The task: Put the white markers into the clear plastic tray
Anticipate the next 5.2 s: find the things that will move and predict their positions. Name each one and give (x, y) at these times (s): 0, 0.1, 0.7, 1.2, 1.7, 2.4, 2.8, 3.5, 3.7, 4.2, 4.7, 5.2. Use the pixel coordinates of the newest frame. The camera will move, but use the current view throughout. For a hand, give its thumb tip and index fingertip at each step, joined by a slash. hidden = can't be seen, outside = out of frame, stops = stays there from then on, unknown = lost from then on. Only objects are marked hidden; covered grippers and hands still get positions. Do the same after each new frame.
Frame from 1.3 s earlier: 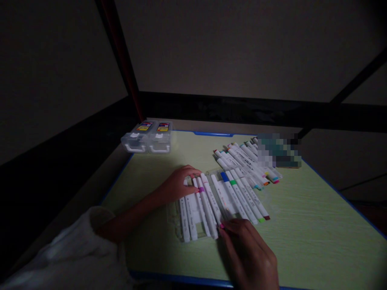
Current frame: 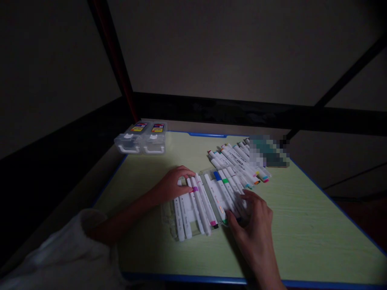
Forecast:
right hand: (232, 210)/(239, 197) (232, 210)/(239, 198) (232, 209)/(237, 203) (232, 209)/(237, 204) stops

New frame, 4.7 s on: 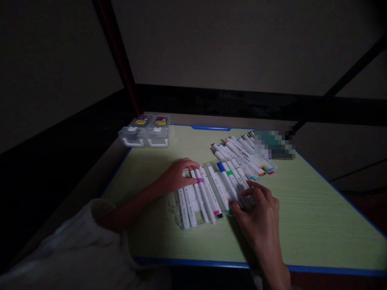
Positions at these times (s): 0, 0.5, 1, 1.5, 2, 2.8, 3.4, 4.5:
white marker with blue caps: (232, 188) (232, 188) (232, 188) (231, 187) (230, 187) (229, 185) (225, 184) (203, 195)
left hand: (196, 181)/(200, 170) (194, 174)/(199, 164) (210, 165)/(218, 161) (213, 166)/(218, 161) (217, 167)/(222, 163) (214, 162)/(215, 159) (209, 160)/(209, 157) (192, 168)/(190, 164)
right hand: (239, 201)/(241, 197) (239, 202)/(241, 197) (238, 202)/(240, 196) (237, 201)/(239, 195) (236, 200)/(238, 197) (236, 199)/(238, 198) (236, 208)/(236, 202) (211, 227)/(207, 219)

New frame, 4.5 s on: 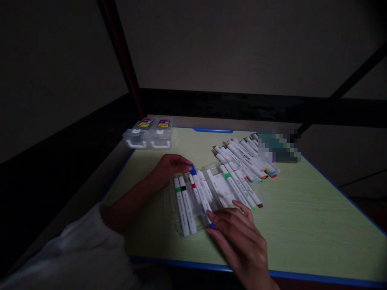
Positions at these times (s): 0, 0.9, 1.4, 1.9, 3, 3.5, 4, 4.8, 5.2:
white marker with blue caps: (203, 197) (197, 198) (195, 200) (195, 201) (194, 203) stops
left hand: (192, 169)/(191, 165) (188, 172)/(189, 169) (187, 174)/(187, 172) (187, 175)/(187, 173) (187, 177)/(187, 175) stops
right hand: (210, 229)/(206, 220) (206, 229)/(200, 218) (203, 228)/(196, 219) (203, 228)/(196, 219) (201, 231)/(194, 221) (200, 230)/(195, 224) stops

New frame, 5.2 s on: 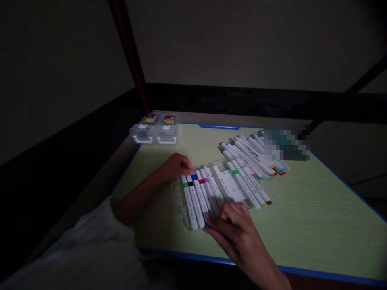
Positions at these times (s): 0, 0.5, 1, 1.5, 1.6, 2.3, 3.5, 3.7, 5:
white marker with blue caps: (201, 201) (201, 201) (201, 201) (201, 202) (201, 201) (201, 201) (202, 198) (202, 198) (212, 190)
left hand: (194, 174)/(194, 174) (194, 174)/(194, 174) (194, 174)/(193, 175) (195, 174)/(194, 175) (194, 174)/(194, 175) (195, 174)/(194, 175) (196, 172)/(194, 171) (195, 172)/(194, 170) (200, 162)/(197, 161)
right hand: (208, 227)/(204, 219) (207, 227)/(204, 219) (207, 227)/(205, 223) (207, 228)/(204, 221) (207, 227)/(204, 222) (207, 227)/(204, 220) (208, 227)/(206, 212) (208, 227)/(205, 211) (223, 218)/(217, 204)

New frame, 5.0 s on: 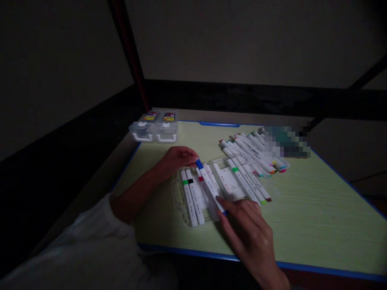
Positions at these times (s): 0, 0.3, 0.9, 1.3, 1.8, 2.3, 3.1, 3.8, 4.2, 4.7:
white marker with blue caps: (212, 188) (219, 183) (226, 185) (225, 182) (222, 184) stops
left hand: (200, 160)/(198, 159) (201, 160)/(202, 158) (203, 177)/(211, 157) (204, 179)/(212, 162) (203, 180)/(212, 164) stops
right hand: (223, 216)/(217, 201) (231, 210)/(228, 201) (239, 206)/(235, 201) (235, 203)/(233, 202) (243, 202)/(239, 201) (248, 192)/(250, 185) (246, 190)/(251, 187) (246, 193)/(250, 187) (247, 193)/(251, 189) (252, 191)/(253, 190)

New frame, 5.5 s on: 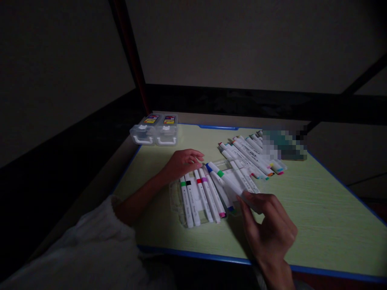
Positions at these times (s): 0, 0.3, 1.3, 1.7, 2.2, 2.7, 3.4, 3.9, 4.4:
white marker with green band: (230, 185) (223, 187) (219, 189) (213, 189) (206, 192) (202, 192) (201, 193) (200, 196) (199, 196)
left hand: (201, 166)/(203, 159) (203, 162)/(204, 166) (203, 167)/(203, 164) (201, 163)/(198, 162) (199, 162)/(196, 163) (198, 162)/(194, 163) (196, 164)/(192, 165) (195, 167)/(193, 168) (194, 169)/(194, 170)
right hand: (244, 202)/(241, 198) (238, 205)/(233, 203) (232, 210)/(226, 210) (224, 213)/(218, 207) (216, 227)/(208, 208) (212, 227)/(205, 219) (209, 220)/(204, 211) (207, 221)/(201, 214) (205, 222)/(201, 217)

